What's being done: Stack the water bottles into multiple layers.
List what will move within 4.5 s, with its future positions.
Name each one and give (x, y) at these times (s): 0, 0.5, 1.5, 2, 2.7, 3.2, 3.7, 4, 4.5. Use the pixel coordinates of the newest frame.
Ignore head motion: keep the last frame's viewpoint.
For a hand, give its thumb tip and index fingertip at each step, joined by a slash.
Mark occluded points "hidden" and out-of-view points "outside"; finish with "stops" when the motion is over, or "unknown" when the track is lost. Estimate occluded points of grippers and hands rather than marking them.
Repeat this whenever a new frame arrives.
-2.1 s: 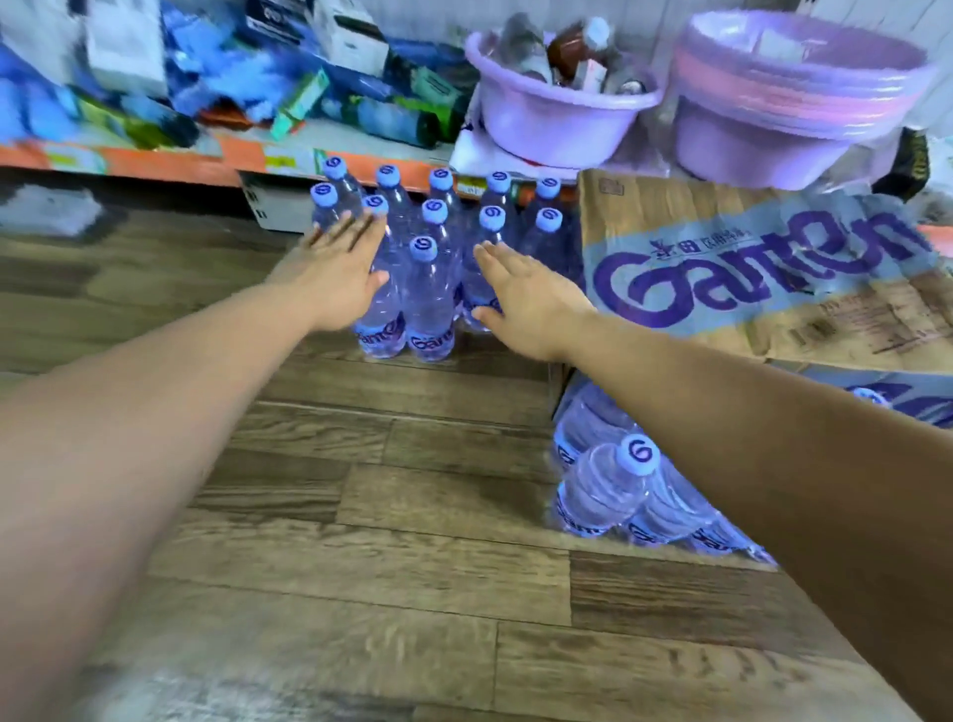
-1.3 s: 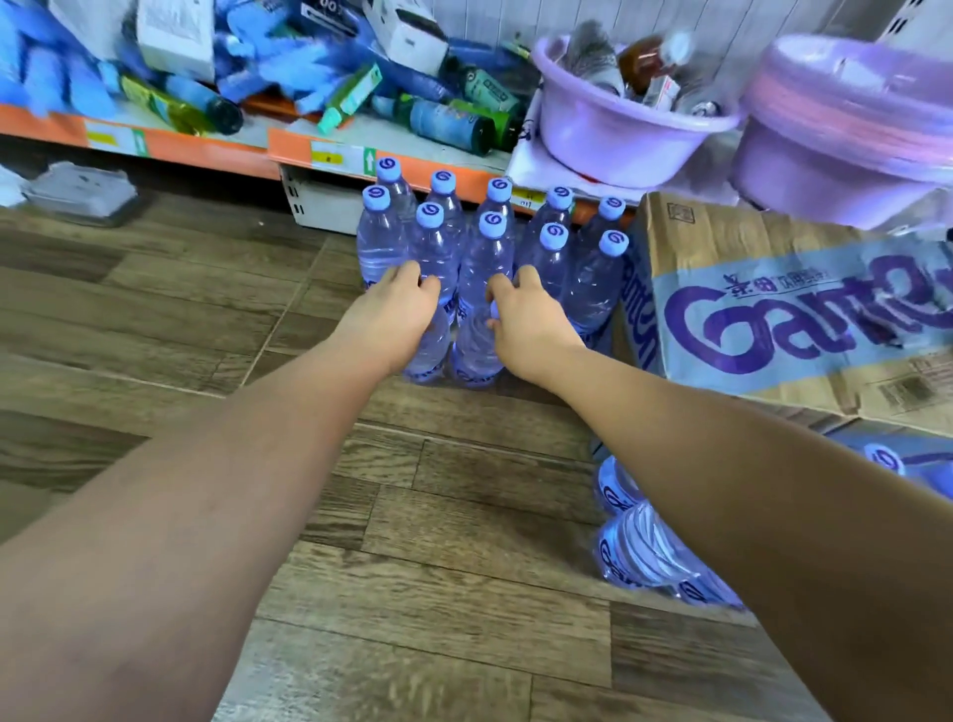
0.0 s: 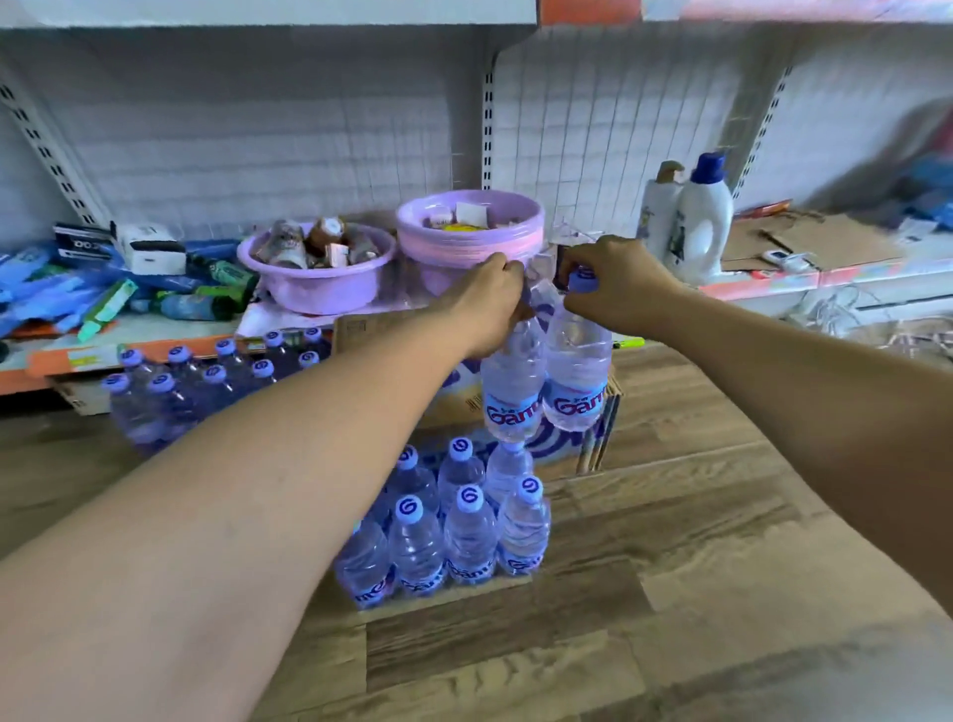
clear Ganten water bottle: (514, 372) (563, 424) (560, 468) (554, 456) stops
clear Ganten water bottle: (578, 357) (619, 407) (601, 458) stops
clear Ganten water bottle: (259, 380) (259, 380) (259, 380) (259, 380) (259, 380) (273, 414) (234, 469) (207, 433) (282, 337)
clear Ganten water bottle: (308, 363) (308, 363) (308, 363) (308, 363) (308, 363) (307, 402) (279, 449) (258, 420) (354, 333)
left hand: (523, 303)/(511, 278) (574, 379)/(566, 357) (577, 439)/(569, 414) (404, 345)/(403, 335) (240, 400)/(260, 357) (259, 397)/(259, 377) (237, 430)/(230, 418) (214, 383)/(198, 372) (290, 254)/(276, 235)
right hand: (571, 294)/(565, 282) (617, 368)/(611, 352) (591, 430)/(596, 403) (448, 368)/(456, 352) (312, 383)/(298, 340) (302, 379)/(298, 358) (275, 412)/(271, 409) (252, 375)/(245, 372) (344, 269)/(334, 260)

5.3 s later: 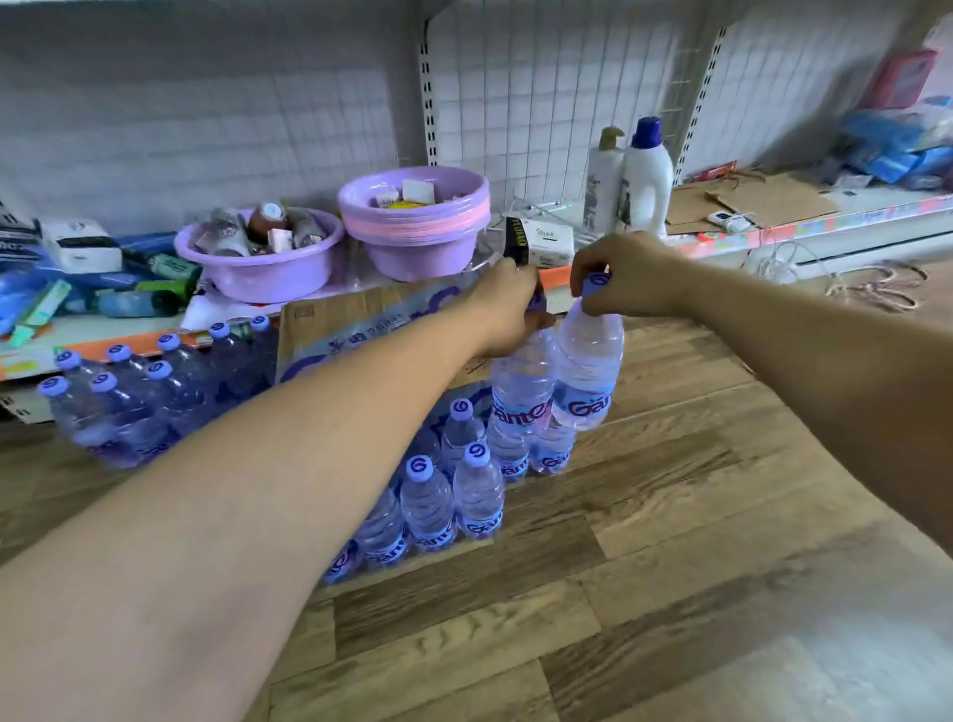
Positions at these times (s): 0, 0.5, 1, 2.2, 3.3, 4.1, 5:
clear Ganten water bottle: (523, 375) (529, 452) (526, 470) hidden hidden (521, 458) (521, 458)
clear Ganten water bottle: (588, 357) (579, 440) (571, 458) hidden hidden (573, 450) (573, 450)
clear Ganten water bottle: (134, 417) (134, 417) (134, 417) (134, 417) (87, 461) (142, 673) (310, 600)
clear Ganten water bottle: (182, 402) (182, 402) (182, 402) (182, 402) (161, 440) (241, 614) (370, 579)
left hand: (549, 313)/(527, 288) (535, 424)/(528, 394) (540, 448)/(528, 424) (222, 406)/(190, 377) (80, 458)/(80, 442) (140, 638)/(132, 614) (312, 578)/(295, 547)
right hand: (588, 301)/(574, 294) (581, 406)/(565, 393) (575, 435)/(559, 425) (266, 371)/(268, 336) (162, 425)/(157, 413) (223, 583)/(207, 580) (370, 550)/(350, 543)

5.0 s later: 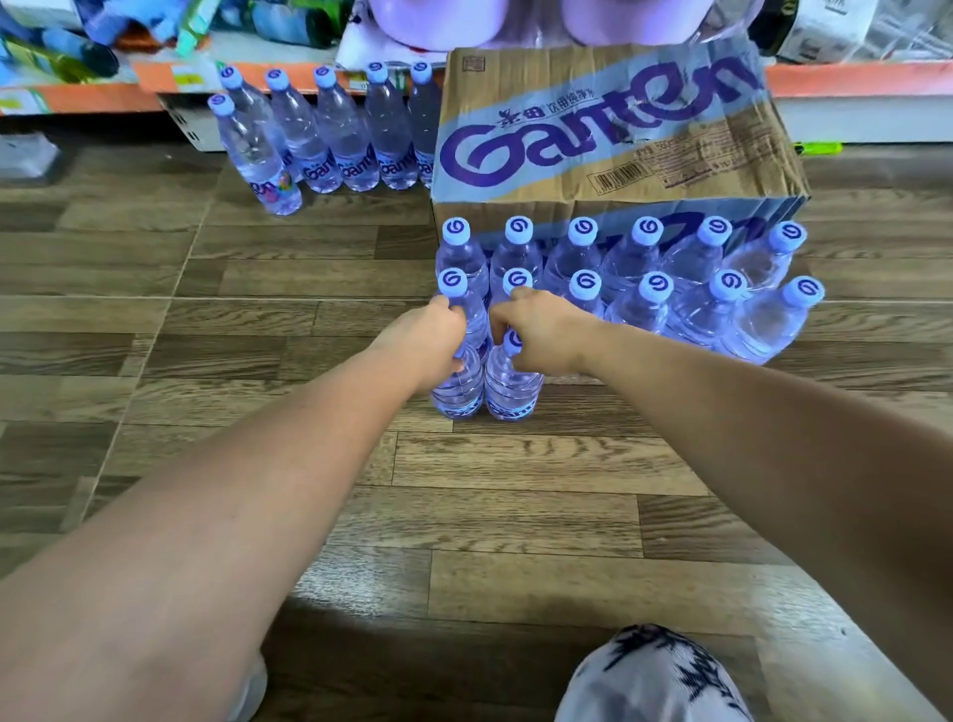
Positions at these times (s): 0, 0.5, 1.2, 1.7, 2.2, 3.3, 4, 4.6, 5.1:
clear Ganten water bottle: (256, 156) (256, 156) (256, 156) (256, 156) (256, 156) (249, 156) (185, 214) (190, 146) (485, 118)
clear Ganten water bottle: (253, 112) (253, 112) (253, 112) (253, 112) (253, 112) (239, 100) (233, 200) (289, 108) (635, 115)
left hand: (459, 360)/(445, 327) (455, 357)/(441, 325) (455, 353)/(451, 322) (300, 224)/(289, 184) (203, 138)/(183, 94) (235, 118)/(233, 105) (177, 174)/(175, 164) (158, 35)/(130, 25) outside
right hand: (518, 352)/(498, 340) (515, 354)/(499, 339) (524, 354)/(492, 336) (387, 251)/(390, 207) (266, 143)/(273, 108) (230, 82)/(224, 82) (209, 169)/(210, 160) (234, 5)/outside outside

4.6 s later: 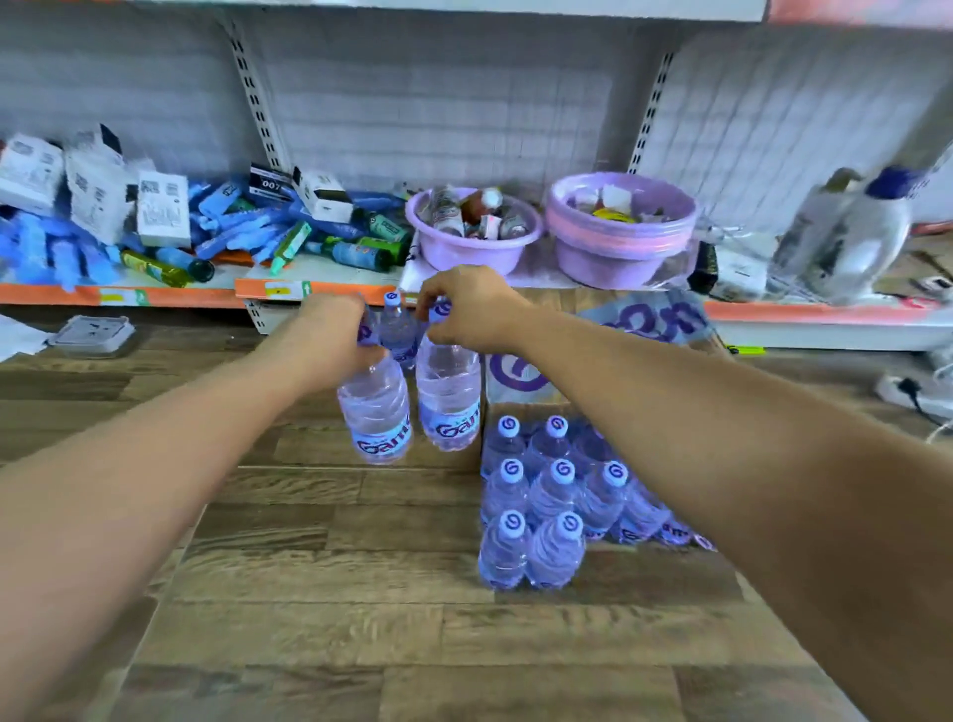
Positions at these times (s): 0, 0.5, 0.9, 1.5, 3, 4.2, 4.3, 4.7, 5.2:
clear Ganten water bottle: (375, 399) (603, 420) (674, 485) (638, 544) (616, 545) stops
clear Ganten water bottle: (448, 380) (670, 417) (740, 487) (683, 539) (660, 564) stops
clear Ganten water bottle: (395, 327) (395, 327) (395, 327) (395, 327) (395, 327) (363, 337) (363, 341) (351, 389) (420, 353)
clear Ganten water bottle: (397, 325) (397, 325) (397, 325) (397, 325) (397, 325) (388, 337) (385, 342) (392, 384) (481, 345)
left hand: (381, 343)/(363, 337) (636, 362)/(622, 353) (713, 449)/(691, 414) (655, 519)/(640, 504) (454, 402)/(445, 362) (344, 320)/(353, 308) (339, 327)/(350, 310) (350, 367)/(342, 357) (415, 293)/(413, 299)
right hand: (430, 329)/(419, 315) (683, 359)/(666, 339) (763, 444)/(743, 421) (703, 511)/(682, 490) (497, 404)/(507, 376) (392, 320)/(387, 311) (389, 328)/(384, 321) (384, 353)/(382, 342) (466, 288)/(463, 277)

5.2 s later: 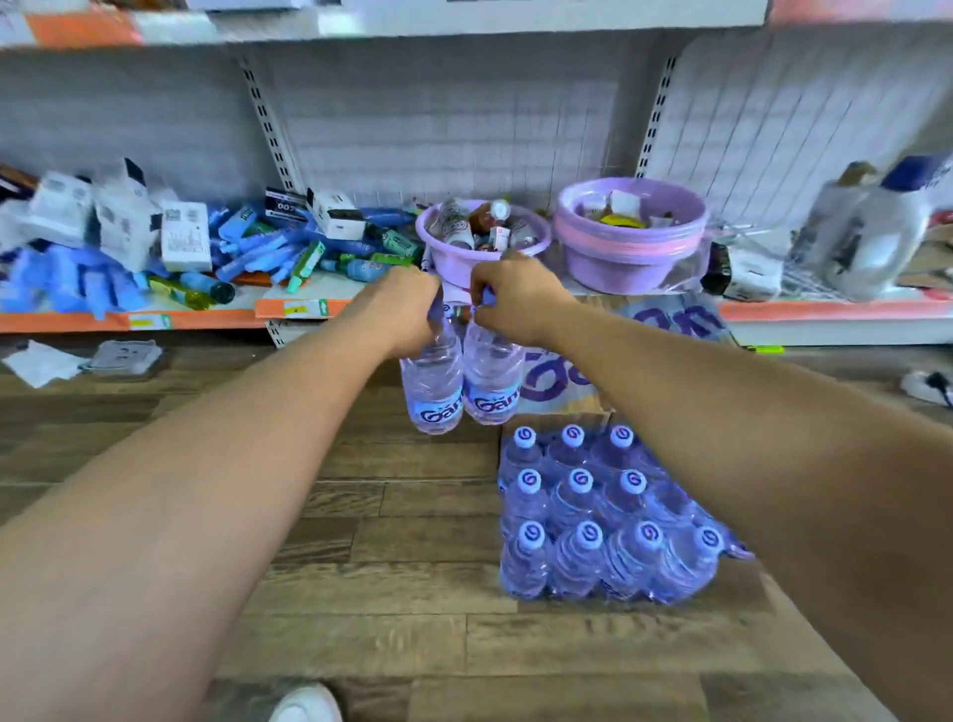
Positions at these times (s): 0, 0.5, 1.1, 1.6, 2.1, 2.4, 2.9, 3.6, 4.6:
clear Ganten water bottle: (433, 372) (680, 412) (810, 521) (757, 564) (762, 568) (749, 559) stops
clear Ganten water bottle: (493, 362) (767, 407) (904, 518) (818, 567) (812, 577) (804, 573) stops
clear Ganten water bottle: (445, 335) (445, 335) (445, 335) (445, 335) (445, 335) (445, 335) (445, 335) (445, 335) (390, 498)
clear Ganten water bottle: (474, 333) (474, 333) (474, 333) (474, 333) (474, 333) (474, 333) (474, 333) (474, 333) (436, 498)
left hand: (427, 315)/(425, 320) (689, 339)/(693, 344) (823, 475)/(815, 478) (758, 530)/(757, 528) (759, 559)/(769, 516) (734, 504)/(727, 462) (471, 384)/(464, 345) (444, 330)/(454, 298) (386, 477)/(384, 457)
right hand: (476, 307)/(473, 296) (764, 325)/(740, 314) (900, 470)/(876, 455) (824, 534)/(800, 519) (810, 543)/(792, 517) (764, 479)/(765, 455) (507, 368)/(511, 339) (474, 330)/(466, 301) (424, 469)/(420, 456)

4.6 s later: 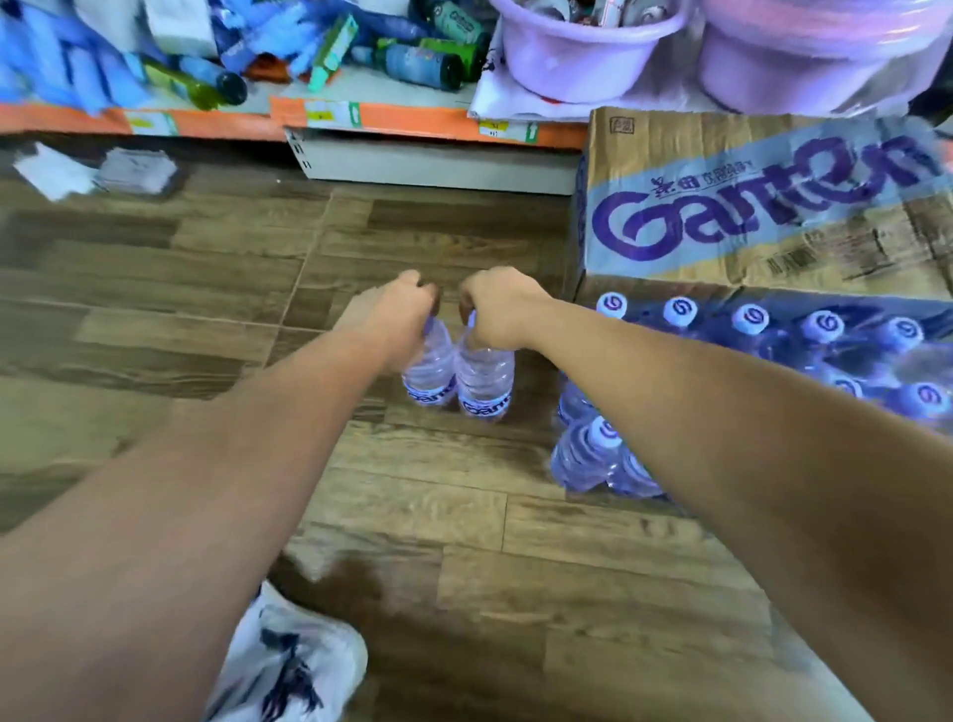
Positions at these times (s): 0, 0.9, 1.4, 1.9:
clear Ganten water bottle: (429, 362) (617, 557) (613, 537) (603, 537)
clear Ganten water bottle: (485, 369) (706, 584) (691, 560) (674, 560)
left hand: (426, 336)/(424, 311) (623, 547)/(615, 504) (610, 513)/(612, 494) (604, 512)/(603, 494)
right hand: (475, 331)/(470, 315) (706, 553)/(689, 515) (697, 534)/(683, 498) (681, 528)/(669, 494)

